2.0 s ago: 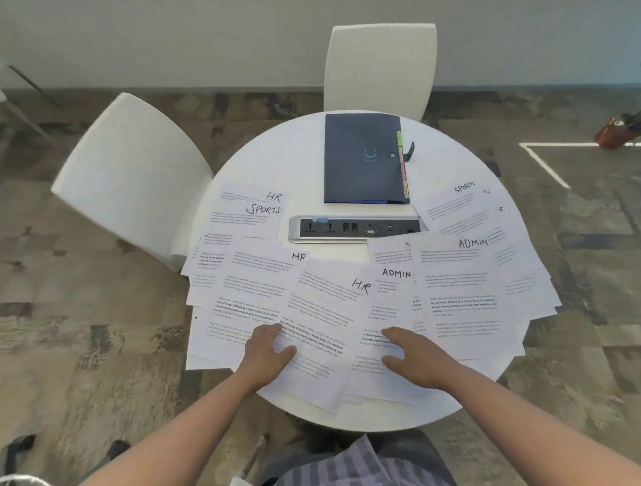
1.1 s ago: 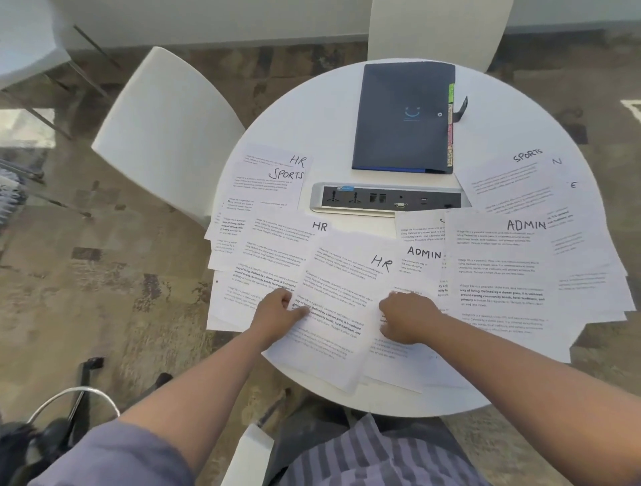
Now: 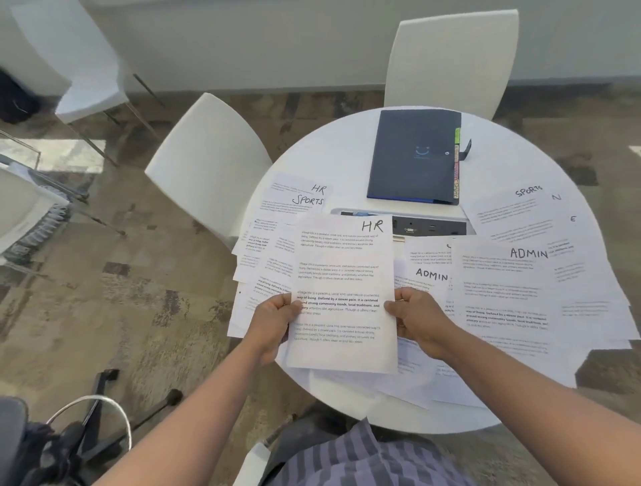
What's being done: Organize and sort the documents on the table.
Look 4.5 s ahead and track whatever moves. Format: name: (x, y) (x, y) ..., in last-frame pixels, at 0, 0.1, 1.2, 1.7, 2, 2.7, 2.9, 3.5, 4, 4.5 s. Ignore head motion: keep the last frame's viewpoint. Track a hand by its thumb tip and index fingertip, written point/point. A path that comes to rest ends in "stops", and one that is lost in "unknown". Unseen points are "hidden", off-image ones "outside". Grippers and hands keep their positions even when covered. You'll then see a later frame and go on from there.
paper sheet marked HR: (344, 293) (344, 290) (341, 285) (358, 291) (366, 298) (372, 306) (369, 307) (372, 306) (434, 317) (472, 325)
paper sheet marked HR: (272, 281) (272, 281) (267, 280) (280, 281) (282, 281) (284, 282) (283, 282) (269, 262) (339, 289) (388, 319)
left hand: (300, 305)/(305, 302) (300, 305)/(302, 302) (243, 304)/(238, 293) (246, 308)/(231, 296) (256, 304)/(246, 294) (253, 304)/(243, 292) (248, 298)/(246, 295) (226, 273)/(231, 272) (283, 307)/(287, 305) (339, 313)/(341, 310)
right hand: (387, 305)/(381, 303) (388, 304)/(381, 303) (368, 296)/(362, 291) (384, 304)/(379, 298) (392, 314)/(389, 309) (400, 323)/(395, 316) (396, 324)/(391, 316) (405, 321)/(395, 318) (457, 334)/(447, 325) (473, 346)/(458, 334)

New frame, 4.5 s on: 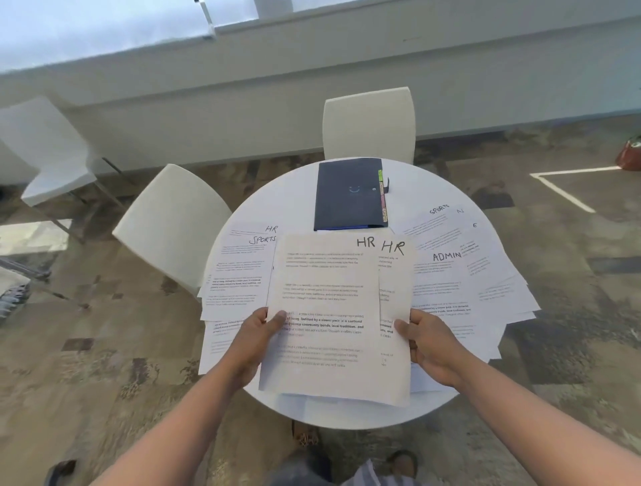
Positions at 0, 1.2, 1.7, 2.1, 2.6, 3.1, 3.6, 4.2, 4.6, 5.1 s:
paper sheet marked HR: (397, 311) (346, 298) (352, 319) (349, 322) (345, 318) hidden hidden hidden hidden hidden
paper sheet marked HR: (325, 313) (344, 303) (352, 323) (349, 327) (345, 320) (345, 320) (374, 331) (485, 343) (530, 327) (536, 303)
paper sheet marked ADMIN: (443, 296) (443, 296) (443, 296) (443, 296) (443, 296) (443, 296) (443, 296) (443, 296) (443, 296) (432, 302)
left hand: (285, 314)/(289, 315) (308, 314)/(312, 299) (309, 320)/(316, 310) (315, 330)/(321, 322) (310, 331)/(314, 327) (309, 332)/(316, 326) (337, 332)/(345, 330) (420, 347)/(423, 348) (463, 341)/(464, 341) (424, 328)/(407, 323)
right hand: (397, 324)/(385, 318) (392, 317)/(382, 307) (394, 324)/(381, 319) (393, 325)/(379, 324) (392, 327)/(381, 320) (389, 324)/(384, 317) (410, 340)/(402, 336) (527, 350)/(520, 346) (568, 332)/(559, 329) (573, 305)/(569, 301)

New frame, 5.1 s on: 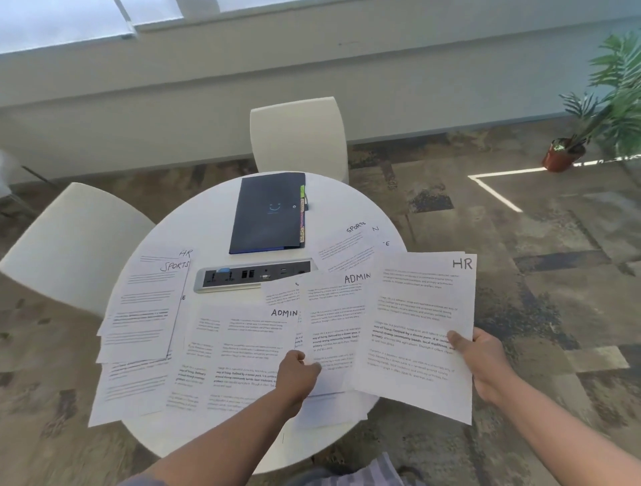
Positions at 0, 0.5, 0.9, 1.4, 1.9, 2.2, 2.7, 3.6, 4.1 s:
paper sheet marked HR: (419, 333) (422, 328) (434, 314) (428, 315) (425, 320) (422, 318) (381, 306) (350, 328) (386, 335)
paper sheet marked ADMIN: (334, 331) (335, 323) (344, 322) (344, 323) (342, 326) (340, 323) (250, 355) (209, 355) (217, 355)
left hand: (317, 363)/(305, 357) (336, 353)/(303, 348) (336, 358)/(300, 351) (336, 359)/(301, 352) (334, 359)/(307, 356) (303, 357)/(308, 355) (208, 400)/(214, 393) (211, 374)/(198, 359) (338, 335)/(338, 339)
right hand: (450, 334)/(446, 331) (453, 328)/(449, 325) (463, 309)/(458, 307) (455, 308)/(451, 307) (451, 314)/(446, 311) (448, 310)/(443, 308) (408, 301)/(403, 299) (381, 325)/(378, 323) (416, 333)/(410, 330)

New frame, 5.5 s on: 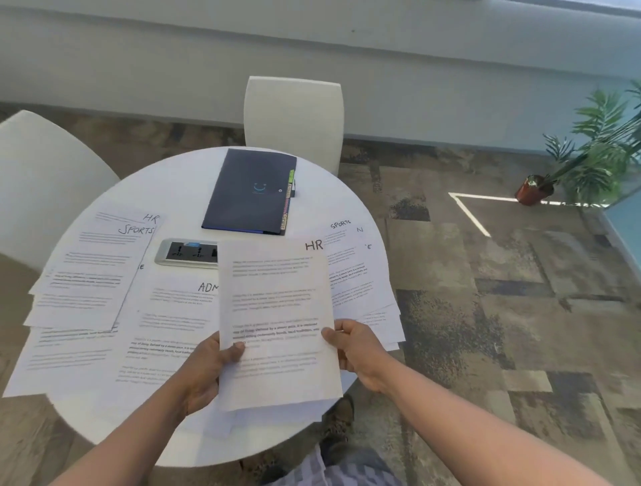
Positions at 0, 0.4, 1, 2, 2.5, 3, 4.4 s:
paper sheet marked HR: (277, 321) (277, 315) (270, 327) (264, 333) (259, 326) (257, 334) (257, 332)
paper sheet marked SPORTS: (347, 266) (344, 274) (339, 270) (348, 263) (356, 251) (314, 285) (317, 289)
paper sheets marked FINANCE and ADMIN: (377, 281) (377, 281) (377, 281) (377, 281) (377, 281) (377, 281) (363, 272)
left hand: (245, 347)/(252, 333) (253, 343)/(254, 329) (247, 355)/(249, 343) (242, 364)/(241, 350) (239, 359)/(240, 343) (240, 368)/(239, 349) (238, 363)/(237, 350)
right hand: (325, 332)/(321, 333) (386, 304)/(394, 293) (380, 302)/(391, 296) (393, 290)/(395, 296) (406, 285)/(398, 285) (356, 317)/(354, 311) (390, 293)/(387, 293)

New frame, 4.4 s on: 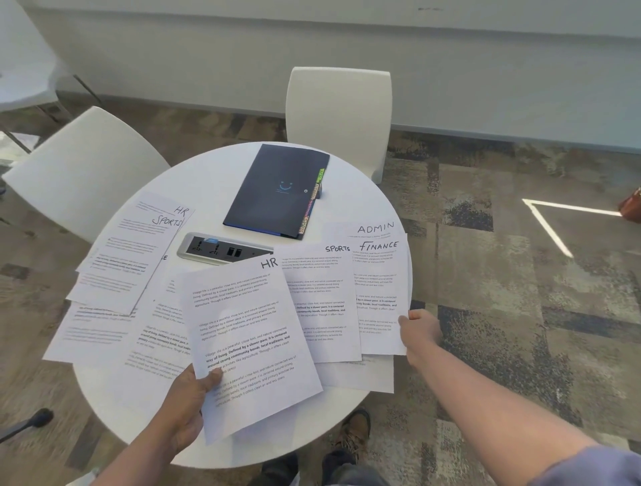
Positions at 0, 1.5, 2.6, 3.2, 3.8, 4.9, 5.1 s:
paper sheet marked HR: (248, 343) (255, 349) (214, 356) (215, 351) (212, 349) (182, 352) (193, 343)
paper sheet marked SPORTS: (324, 304) (324, 304) (313, 304) (359, 303) (364, 299) (363, 306) (363, 306)
paper sheets marked FINANCE and ADMIN: (381, 291) (376, 280) (359, 239) stops
left hand: (221, 374)/(225, 358) (225, 379)/(228, 362) (182, 385)/(190, 369) (182, 377)/(188, 358) (180, 384)/(187, 364) (144, 378)/(161, 360) (146, 363)/(158, 352)
right hand: (406, 321)/(403, 320) (406, 310)/(403, 300) (333, 335)/(364, 323) (399, 331)/(395, 338) (412, 336)/(405, 340) (208, 369)/(208, 366) (223, 356)/(218, 355)

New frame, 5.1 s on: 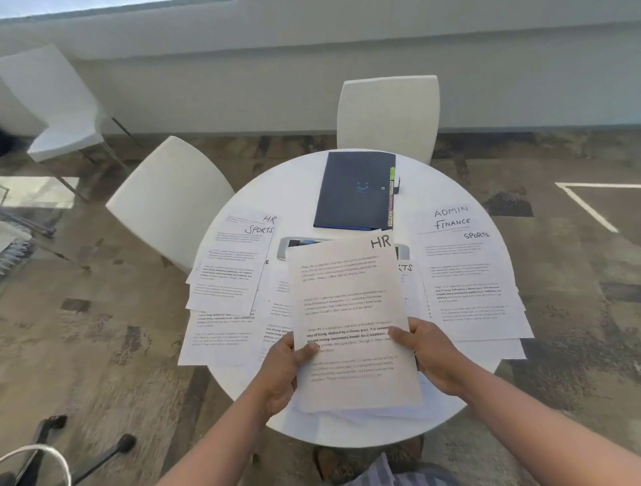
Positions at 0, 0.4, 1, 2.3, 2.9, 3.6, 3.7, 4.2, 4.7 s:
paper sheet marked HR: hidden hidden (340, 288) (315, 320) hidden hidden hidden hidden hidden
paper sheet marked HR: (353, 321) (336, 307) (278, 308) (308, 324) (313, 320) (320, 328) (318, 320) (292, 310) (259, 293)
left hand: (313, 344)/(314, 335) (293, 323)/(291, 321) (239, 296)/(242, 295) (277, 322)/(284, 306) (269, 326)/(277, 316) (276, 334)/(283, 324) (273, 331)/(280, 320) (251, 323)/(252, 315) (224, 295)/(235, 291)
right hand: (390, 327)/(381, 329) (377, 309)/(369, 308) (350, 291)/(340, 288) (359, 331)/(344, 322) (360, 329)/(345, 323) (362, 341)/(352, 337) (359, 336)/(348, 329) (329, 317)/(323, 308) (285, 299)/(284, 292)

